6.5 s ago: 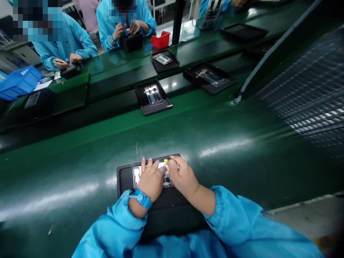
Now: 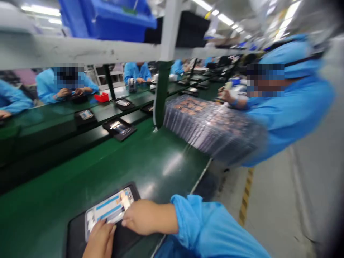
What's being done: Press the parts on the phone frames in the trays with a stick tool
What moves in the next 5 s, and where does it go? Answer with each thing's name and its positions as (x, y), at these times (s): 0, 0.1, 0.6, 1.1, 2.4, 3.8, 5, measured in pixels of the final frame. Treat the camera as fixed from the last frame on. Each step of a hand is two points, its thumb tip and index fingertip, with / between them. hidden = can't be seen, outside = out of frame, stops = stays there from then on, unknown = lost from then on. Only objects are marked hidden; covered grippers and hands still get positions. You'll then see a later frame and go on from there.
white stick tool: hidden hidden (148, 232) (149, 229) (134, 207) (131, 195) (127, 194)
left hand: (115, 231)/(116, 227) (117, 232)/(119, 227) (123, 225)/(127, 223) (123, 224)/(126, 222) (126, 222)/(130, 219) (122, 208)/(122, 207) (120, 207)/(123, 203)
right hand: (125, 224)/(128, 228) (124, 225)/(130, 234) (127, 218)/(130, 227) (128, 216)/(130, 224) (137, 199)/(134, 197) (134, 180)/(131, 182) (129, 179)/(127, 186)

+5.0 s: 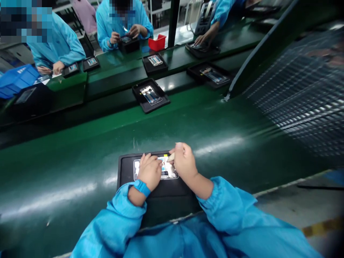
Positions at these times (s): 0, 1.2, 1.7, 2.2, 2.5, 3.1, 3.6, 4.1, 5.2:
white stick tool: (171, 157) (180, 145) hidden hidden hidden hidden hidden hidden (192, 184)
black tray with phone frame: (153, 175) (146, 170) (101, 170) (56, 169) (56, 173) (59, 168) stops
black tray with phone frame: (151, 95) (151, 95) (151, 95) (140, 88) (145, 76) (155, 167) (165, 192) (166, 186) (163, 183)
left hand: (160, 163)/(162, 162) (116, 159)/(118, 158) unknown
right hand: (176, 144)/(171, 149) (182, 127)/(180, 131) (157, 111)/(158, 106) (162, 107)/(165, 107) (159, 86)/(163, 89) (146, 193)/(142, 188) (162, 168)/(162, 159) (163, 160)/(165, 159) (190, 165)/(187, 159)

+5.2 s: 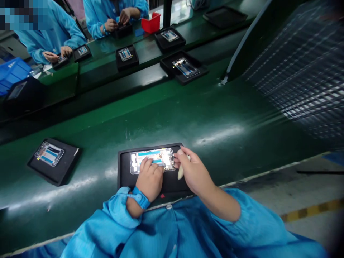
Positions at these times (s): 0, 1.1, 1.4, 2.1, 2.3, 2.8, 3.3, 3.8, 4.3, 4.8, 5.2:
white stick tool: (181, 171) (172, 168) (171, 168) (173, 168) (173, 168) (173, 165) (172, 161) (171, 160) (168, 152) stops
left hand: (161, 170)/(164, 170) (161, 171)/(165, 170) (162, 171)/(165, 170) (163, 171)/(165, 169) (163, 171)/(165, 170) (160, 171)/(165, 170) (157, 157)/(160, 154) (157, 157)/(157, 156) (158, 157)/(161, 154) stops
right hand: (179, 152)/(178, 148) (175, 165)/(172, 160) (175, 163)/(172, 161) (179, 163)/(179, 158) (178, 164)/(176, 160) (161, 165)/(160, 169) (177, 149)/(174, 146) (174, 145)/(171, 144) (172, 142)/(171, 138) stops

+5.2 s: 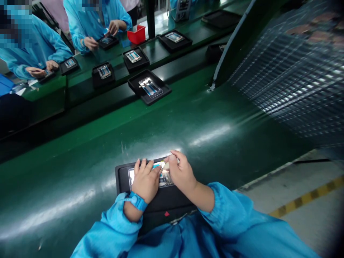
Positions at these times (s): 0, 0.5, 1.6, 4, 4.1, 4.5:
black tray with phone frame: (151, 187) (151, 187) (154, 188) (30, 198) stops
black tray with phone frame: (149, 87) (149, 87) (149, 87) hidden (145, 143) (161, 178)
left hand: (158, 172)/(161, 167) (156, 174)/(160, 168) (139, 161)/(137, 156) (118, 183)/(119, 177) (130, 184)/(129, 176) (134, 188)/(133, 178)
right hand: (170, 157)/(168, 152) (157, 165)/(153, 165) (171, 149)/(169, 147) unknown

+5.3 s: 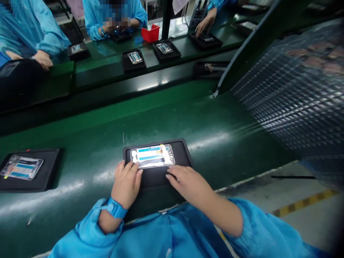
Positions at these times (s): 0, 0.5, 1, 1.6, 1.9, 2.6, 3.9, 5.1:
white stick tool: hidden (184, 187) (182, 162) (176, 163) (174, 164) (174, 160) (167, 151) (165, 152)
left hand: (139, 173)/(138, 164) (162, 171)/(164, 171) (163, 168)/(164, 168) (163, 167)/(163, 168) (163, 167)/(163, 169) (162, 166)/(163, 166) (159, 157)/(160, 154) (159, 157)/(159, 154)
right hand: (170, 174)/(166, 171) (169, 168)/(165, 164) (186, 151)/(183, 148) (180, 159)/(178, 154) (178, 160)/(175, 156) (177, 148)/(174, 155) (171, 143)/(170, 140) (166, 140)/(163, 142)

